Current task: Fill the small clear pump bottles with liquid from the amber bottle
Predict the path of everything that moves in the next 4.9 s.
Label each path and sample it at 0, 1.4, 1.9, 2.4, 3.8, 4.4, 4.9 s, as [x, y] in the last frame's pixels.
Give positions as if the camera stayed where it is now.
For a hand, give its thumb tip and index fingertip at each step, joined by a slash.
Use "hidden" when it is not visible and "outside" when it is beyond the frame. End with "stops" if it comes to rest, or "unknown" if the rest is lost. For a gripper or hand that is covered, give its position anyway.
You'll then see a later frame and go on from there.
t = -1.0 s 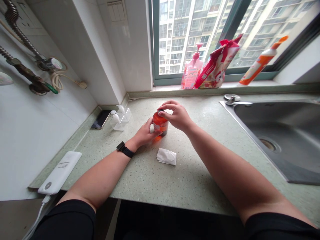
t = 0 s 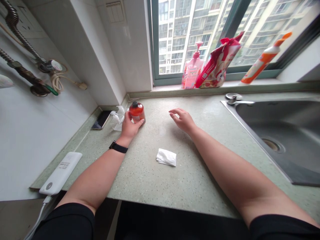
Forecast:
folded white tissue: [166, 157] [166, 157] [167, 159] [166, 157] [157, 126] [177, 130] [168, 159]
left hand: [143, 120]/[134, 113] [158, 129]/[150, 142] [168, 155]/[168, 152] [164, 152]/[162, 153] [153, 131]/[157, 132] [171, 134]/[176, 135] [161, 141]/[162, 139]
right hand: [170, 114]/[168, 114] [174, 123]/[176, 135] [175, 124]/[176, 135] [181, 120]/[180, 130] [180, 121]/[177, 131] [187, 117]/[184, 127] [186, 118]/[183, 127]

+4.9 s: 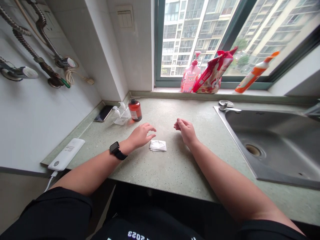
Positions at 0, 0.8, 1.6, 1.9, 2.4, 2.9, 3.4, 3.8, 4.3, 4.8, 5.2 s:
amber bottle: [135, 111] [135, 111] [147, 114] [159, 122] [158, 122] [158, 122] [157, 121] stops
black bottle cap: [133, 101] [133, 101] [146, 105] [162, 116] [162, 114] [161, 115] [161, 114] [161, 114] [164, 107] [197, 113] [195, 121]
left hand: [155, 136]/[156, 134] [142, 115]/[138, 108] [153, 117]/[145, 106] [166, 130]/[159, 114] stops
right hand: [177, 118]/[175, 126] [174, 120]/[172, 128] [172, 120]/[172, 129] [171, 111]/[171, 114] [158, 116]/[162, 117] [161, 117]/[154, 111] [156, 115]/[159, 112] [159, 116]/[162, 115] [163, 108]/[157, 106] [195, 115]/[198, 113] [195, 122]/[195, 119]

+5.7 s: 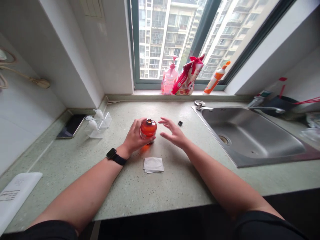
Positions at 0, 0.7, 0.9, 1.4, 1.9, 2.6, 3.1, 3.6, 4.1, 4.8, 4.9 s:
amber bottle: [148, 130] [158, 125] [169, 122] [175, 120] stops
small clear square bottle: [96, 131] [96, 131] [96, 131] [96, 131] [115, 131] [147, 133] [151, 139] [150, 140] [150, 138] stops
white pump head with tube: [90, 120] [90, 120] [90, 120] [90, 120] [113, 123] [148, 127] [159, 133] [162, 135] [159, 132] stops
left hand: [155, 138]/[148, 120] [142, 127]/[144, 117] [142, 127]/[144, 118] [129, 120]/[126, 115] [106, 129]/[85, 124] [150, 141]/[142, 124] [156, 146]/[153, 131] [155, 147]/[154, 133] [156, 146]/[152, 129] [157, 148]/[152, 126] [156, 146]/[149, 124]
right hand: [160, 132]/[160, 119] [155, 129]/[159, 118] [166, 123]/[171, 116] [175, 121]/[184, 109] [165, 132]/[164, 121] [161, 134]/[158, 125] [154, 139]/[156, 133] [156, 140]/[154, 135] [155, 140]/[154, 133] [155, 139]/[155, 129] [158, 135]/[158, 127]

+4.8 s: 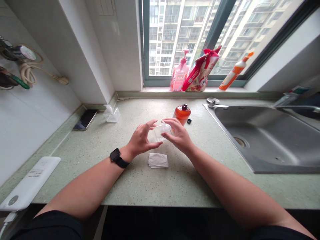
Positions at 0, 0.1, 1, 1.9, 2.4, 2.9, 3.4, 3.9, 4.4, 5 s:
small clear square bottle: [158, 133] [156, 132] [154, 131] [152, 127] stops
white pump head with tube: [166, 127] [166, 126] [174, 122] [180, 121] [182, 117] [215, 117] [205, 122] stops
left hand: [162, 144]/[158, 121] [161, 142]/[155, 119] [158, 140]/[155, 119] [156, 135]/[150, 116] [156, 135]/[149, 116] stops
right hand: [160, 134]/[160, 124] [163, 131]/[164, 122] [168, 129]/[169, 118] [175, 124]/[175, 120] [182, 120]/[180, 113] [208, 119]/[209, 116] [202, 126]/[201, 122] [201, 127]/[199, 121] [191, 115]/[193, 105] [173, 123]/[185, 110]

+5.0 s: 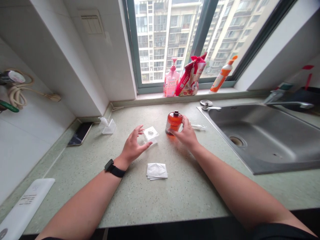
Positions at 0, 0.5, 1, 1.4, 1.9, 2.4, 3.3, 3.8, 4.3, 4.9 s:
amber bottle: [174, 123] [172, 123] [170, 122] [167, 120] [167, 121] [163, 124] stops
left hand: [151, 144]/[143, 126] [151, 143]/[144, 126] [150, 145]/[144, 127] [150, 145]/[145, 136] [150, 143]/[143, 131] [152, 144]/[144, 132] stops
right hand: [169, 130]/[179, 116] [166, 129]/[174, 119] [165, 129]/[173, 120] [163, 127]/[170, 119] [165, 130]/[171, 119] [167, 130]/[167, 120] stops

